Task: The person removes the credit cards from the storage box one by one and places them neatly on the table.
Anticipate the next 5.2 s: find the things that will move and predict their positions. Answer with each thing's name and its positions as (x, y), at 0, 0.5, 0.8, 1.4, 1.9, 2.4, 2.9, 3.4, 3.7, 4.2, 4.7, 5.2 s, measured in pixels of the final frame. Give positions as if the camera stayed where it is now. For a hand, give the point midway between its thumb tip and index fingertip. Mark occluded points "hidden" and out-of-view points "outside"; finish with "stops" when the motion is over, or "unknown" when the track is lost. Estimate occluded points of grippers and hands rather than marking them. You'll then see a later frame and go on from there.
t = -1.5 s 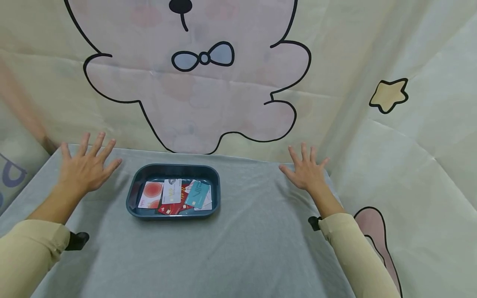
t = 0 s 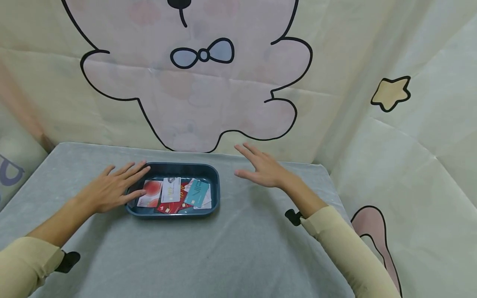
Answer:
right hand: (238, 158) (219, 167) (209, 171) (196, 172) (191, 174) (188, 177) (186, 185) (186, 186) (186, 186) (193, 190) (195, 189) (198, 190)

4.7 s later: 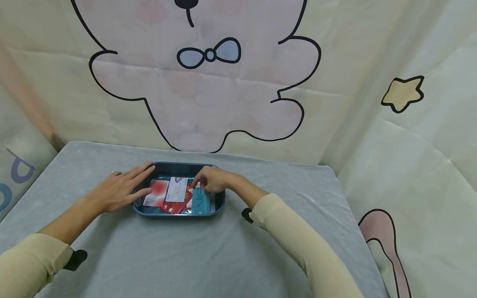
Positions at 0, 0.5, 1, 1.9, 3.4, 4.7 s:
teal credit card: (201, 199) (203, 200) (209, 200) (227, 163) (243, 174) (242, 175)
right hand: (200, 189) (203, 191) (214, 193) (237, 157) (254, 172) (242, 160)

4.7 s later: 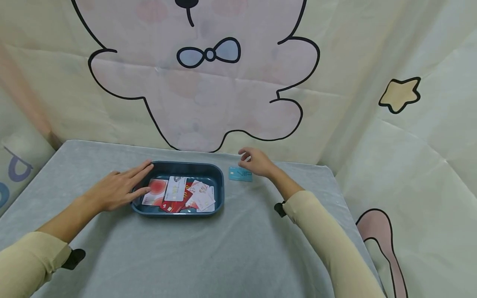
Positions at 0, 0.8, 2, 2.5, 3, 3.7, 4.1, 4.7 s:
right hand: (241, 159) (203, 175) (197, 187) (198, 191) (198, 193) (199, 190) (200, 190) (206, 186)

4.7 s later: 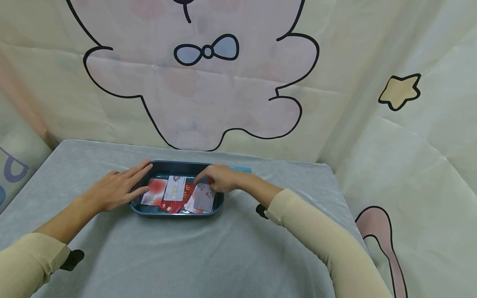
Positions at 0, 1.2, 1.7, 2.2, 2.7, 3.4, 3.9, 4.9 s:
pale pink patterned card: (203, 197) (257, 155) (267, 168) (268, 172) stops
right hand: (204, 185) (269, 151) (279, 164) (281, 170) (281, 172) (277, 168) (244, 152) (203, 181)

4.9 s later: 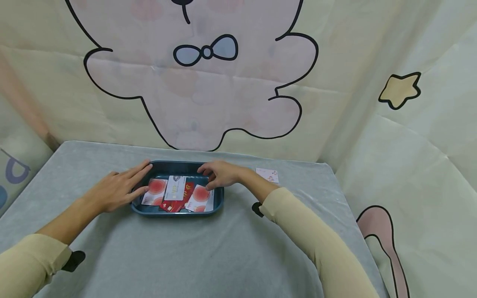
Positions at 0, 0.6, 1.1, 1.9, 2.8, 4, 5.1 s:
white card with red circles: (199, 198) (199, 198) (198, 198) (200, 199) (202, 199) (204, 198) (228, 173)
right hand: (204, 181) (199, 184) (196, 187) (197, 190) (196, 189) (203, 188) (238, 164)

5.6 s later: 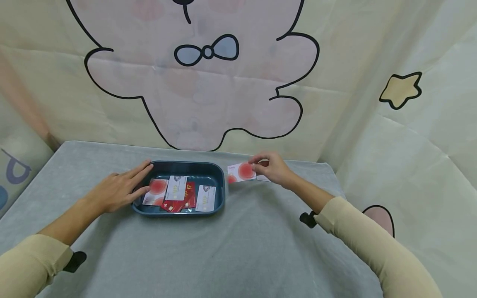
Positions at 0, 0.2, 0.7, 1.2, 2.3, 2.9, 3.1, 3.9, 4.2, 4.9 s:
white card with red circles: (241, 172) (244, 177) (242, 185) (242, 187) (242, 189) (235, 190) stops
right hand: (253, 167) (255, 171) (253, 181) (252, 186) (251, 186) (221, 166) (209, 172) (200, 187) (200, 186) (197, 189)

